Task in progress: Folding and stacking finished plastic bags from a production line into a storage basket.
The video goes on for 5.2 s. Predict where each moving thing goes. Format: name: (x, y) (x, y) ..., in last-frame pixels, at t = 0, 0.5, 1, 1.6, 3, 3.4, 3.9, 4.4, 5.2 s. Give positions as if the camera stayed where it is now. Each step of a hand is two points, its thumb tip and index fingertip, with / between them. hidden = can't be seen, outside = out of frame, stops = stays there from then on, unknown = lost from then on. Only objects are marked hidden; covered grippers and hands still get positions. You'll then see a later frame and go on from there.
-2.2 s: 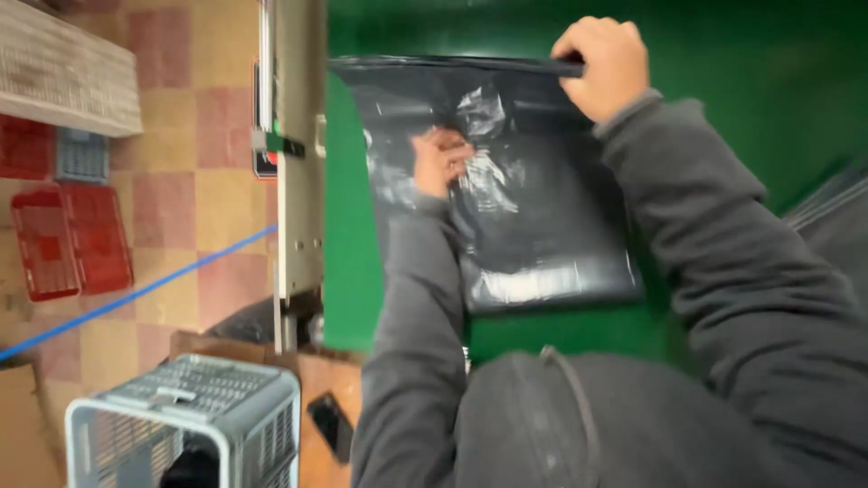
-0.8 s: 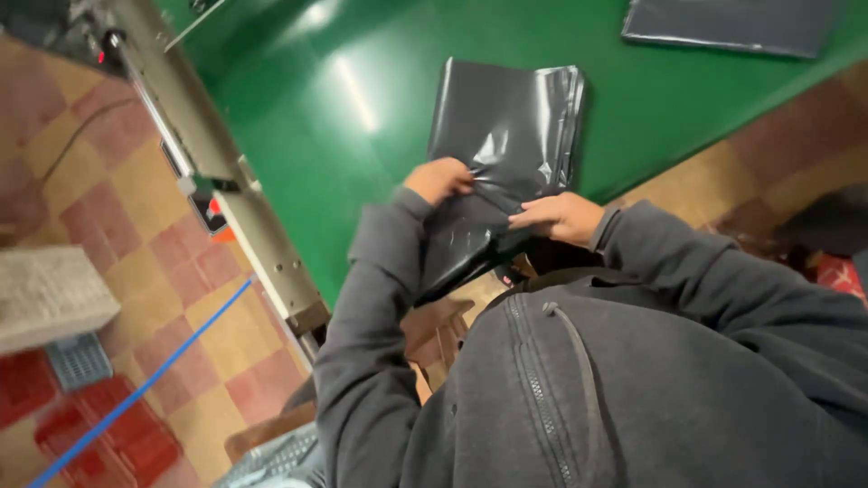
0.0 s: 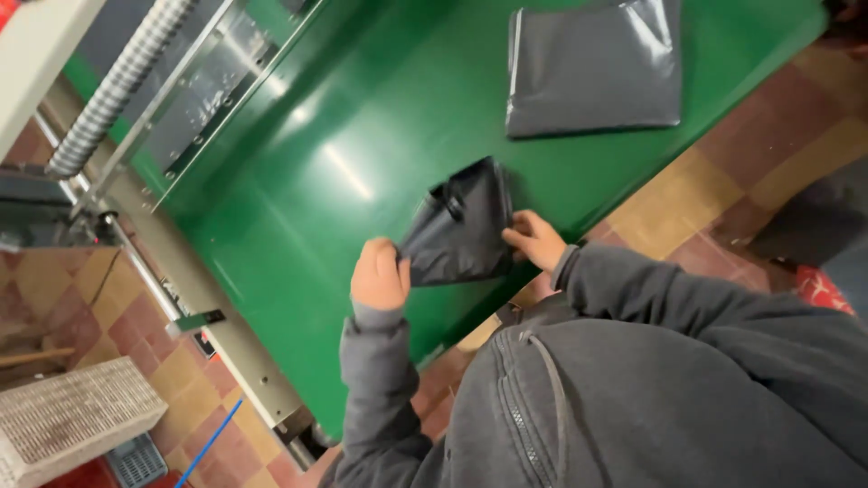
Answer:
dark gray plastic bag bundle: (458, 230) (553, 65) (531, 127) (381, 417) outside outside stops
dark gray plastic bag bundle: (594, 68) (543, 91) (541, 135) (435, 316) hidden hidden hidden hidden hidden
dark gray plastic bag bundle: hidden hidden hidden hidden hidden hidden (225, 61) (225, 61) (355, 127)
left hand: (407, 255)/(392, 242) (476, 75)/(459, 92) (470, 124)/(442, 134) outside/(299, 465) outside outside (416, 277)/(370, 248) (423, 211)/(384, 171) (264, 171)/(288, 179)
right hand: (503, 232)/(506, 220) (615, 38)/(643, 4) (565, 112)/(597, 58) (406, 332)/(415, 315) outside (429, 347)/(422, 338) (448, 235)/(415, 201) (471, 142)/(422, 101) outside

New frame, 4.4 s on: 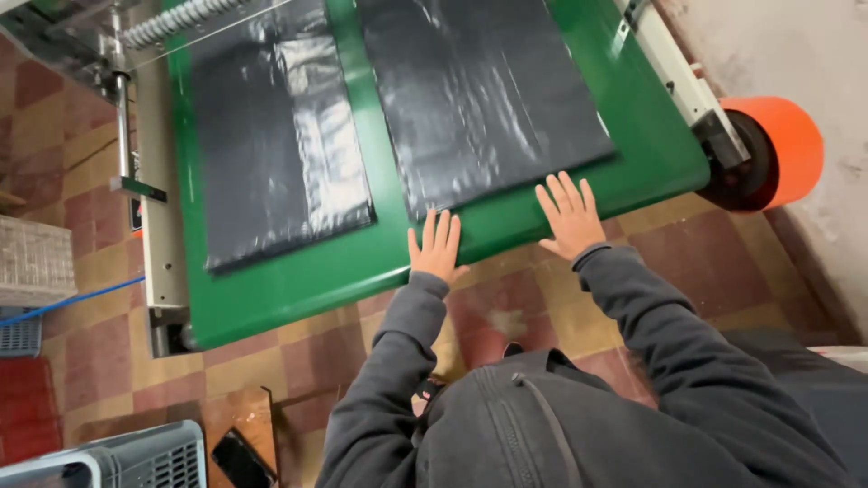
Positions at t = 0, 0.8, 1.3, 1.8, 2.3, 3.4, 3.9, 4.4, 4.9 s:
dark gray plastic bag bundle: (481, 95) (510, 200) (529, 124) (524, 118) (548, 178) (556, 235) (570, 224) (636, 197) (636, 197)
dark gray plastic bag bundle: (278, 142) (278, 142) (278, 142) (278, 142) (278, 142) (278, 142) (278, 142) (278, 142) (273, 413)
left hand: (464, 271)/(458, 218) (364, 157)/(377, 175) (434, 150)/(423, 149) (426, 152)/(392, 128) (396, 145)/(446, 136) (501, 205)/(519, 244) (502, 215)/(483, 222) (334, 424)/(327, 417) (304, 447)/(309, 439)
right hand: (547, 242)/(536, 187) (653, 112)/(658, 92) outside (561, 8)/outside (602, 111)/(595, 121) (580, 310)/(569, 293) (609, 261)/(605, 259) (497, 376)/(504, 351) (460, 437)/(473, 428)

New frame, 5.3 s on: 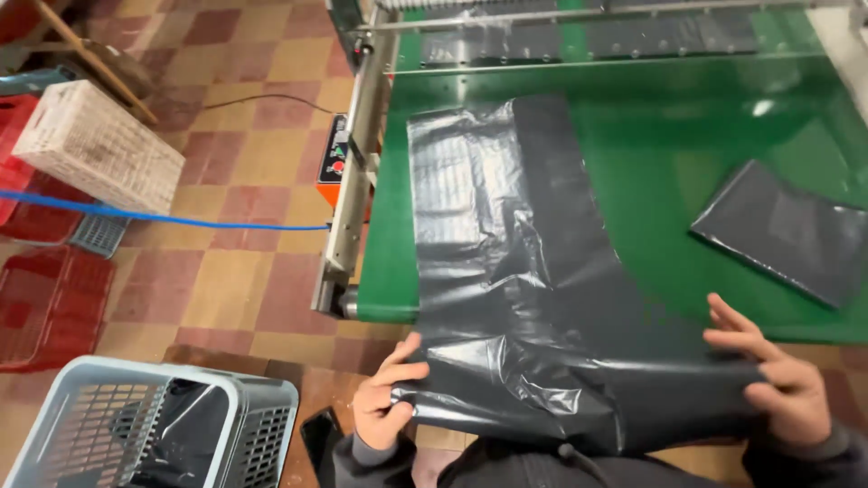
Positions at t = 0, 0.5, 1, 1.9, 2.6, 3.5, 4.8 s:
dark gray plastic bag bundle: (787, 233) (787, 233) (787, 233) (787, 233) (787, 233) (787, 233) (704, 253)
dark gray plastic bag bundle: (529, 298) (519, 209) (521, 223) (524, 210) (595, 228) (576, 227) (748, 229)
left hand: (409, 405)/(403, 412) (428, 172)/(437, 170) (456, 188)/(441, 166) (407, 162)/(436, 168) (577, 288)/(564, 284) (545, 192)/(540, 188) (691, 202)/(660, 191)
right hand: (752, 388)/(769, 405) (610, 135)/(596, 129) (571, 113)/(573, 83) (619, 225)/(615, 220) (572, 293)/(560, 280) (597, 274)/(595, 276) (786, 238)/(831, 221)

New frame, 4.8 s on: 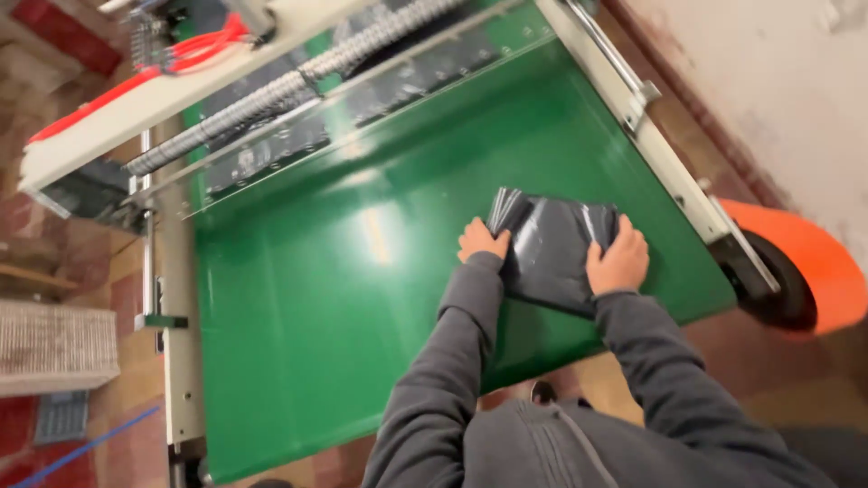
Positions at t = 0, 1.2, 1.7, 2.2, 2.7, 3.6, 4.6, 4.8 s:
dark gray plastic bag bundle: (556, 260) outside outside hidden hidden hidden hidden hidden
dark gray plastic bag bundle: (556, 251) outside outside outside outside hidden hidden hidden
dark gray plastic bag bundle: hidden hidden hidden hidden hidden (405, 142) (461, 192) (461, 176)
left hand: (508, 231)/(480, 226) outside outside outside outside (429, 326)/(402, 278) (349, 203)/(363, 208) (364, 212)/(364, 231)
right hand: (596, 245)/(626, 215) outside outside outside (421, 416)/(420, 406) (487, 296)/(469, 243) (517, 79)/(525, 68) (485, 58)/(490, 47)

